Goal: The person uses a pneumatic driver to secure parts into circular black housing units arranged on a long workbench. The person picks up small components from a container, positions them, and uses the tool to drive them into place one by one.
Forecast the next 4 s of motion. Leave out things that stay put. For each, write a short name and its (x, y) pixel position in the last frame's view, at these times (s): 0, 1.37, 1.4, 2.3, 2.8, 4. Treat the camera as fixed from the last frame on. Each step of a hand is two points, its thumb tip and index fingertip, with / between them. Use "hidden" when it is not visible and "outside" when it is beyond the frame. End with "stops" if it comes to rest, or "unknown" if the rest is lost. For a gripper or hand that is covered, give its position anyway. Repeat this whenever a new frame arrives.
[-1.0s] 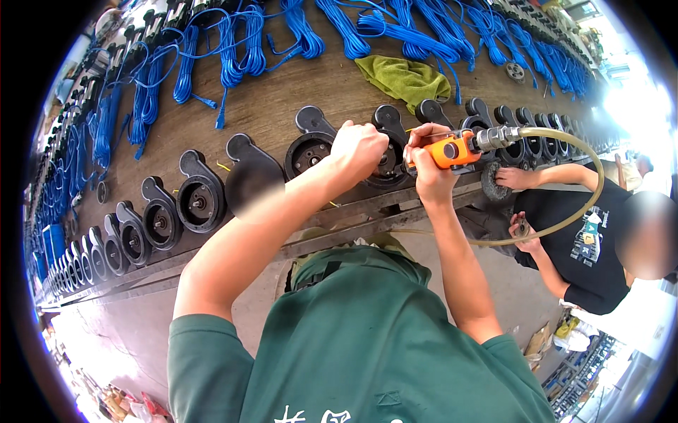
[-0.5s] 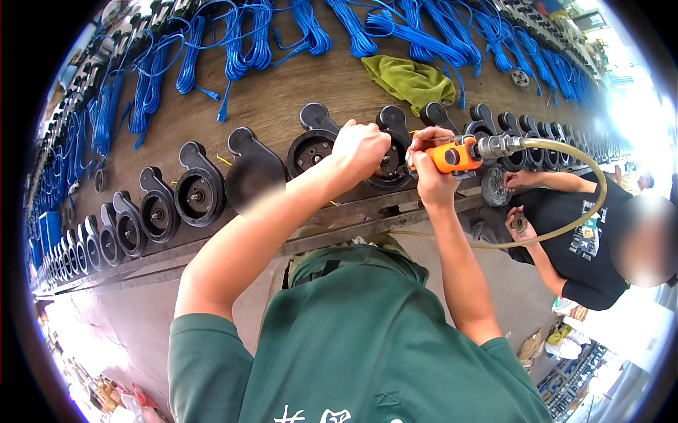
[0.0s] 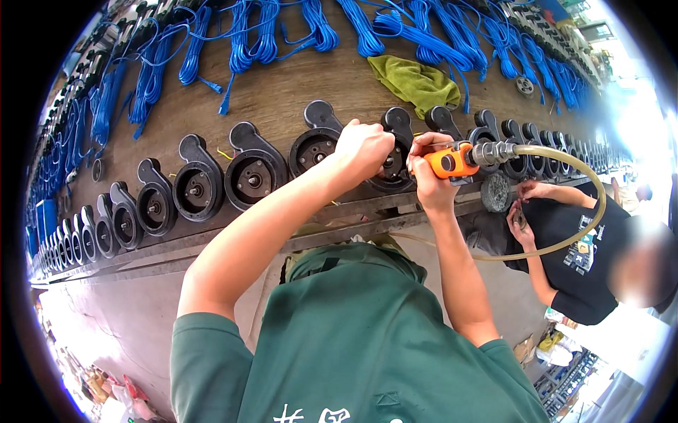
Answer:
orange pneumatic driver with air hose: (452, 162) (451, 166) (451, 167) (467, 160) (465, 131) (436, 130)
left hand: (377, 169)/(376, 156) (379, 160)/(382, 146) (380, 158)/(382, 145) (391, 173)/(385, 170) (395, 177)/(385, 165) (392, 174)/(386, 161)
right hand: (414, 155)/(422, 141) (409, 159)/(418, 145) (409, 161)/(418, 146) (431, 153)/(434, 130) (432, 124)/(438, 108) (398, 131)/(396, 110)

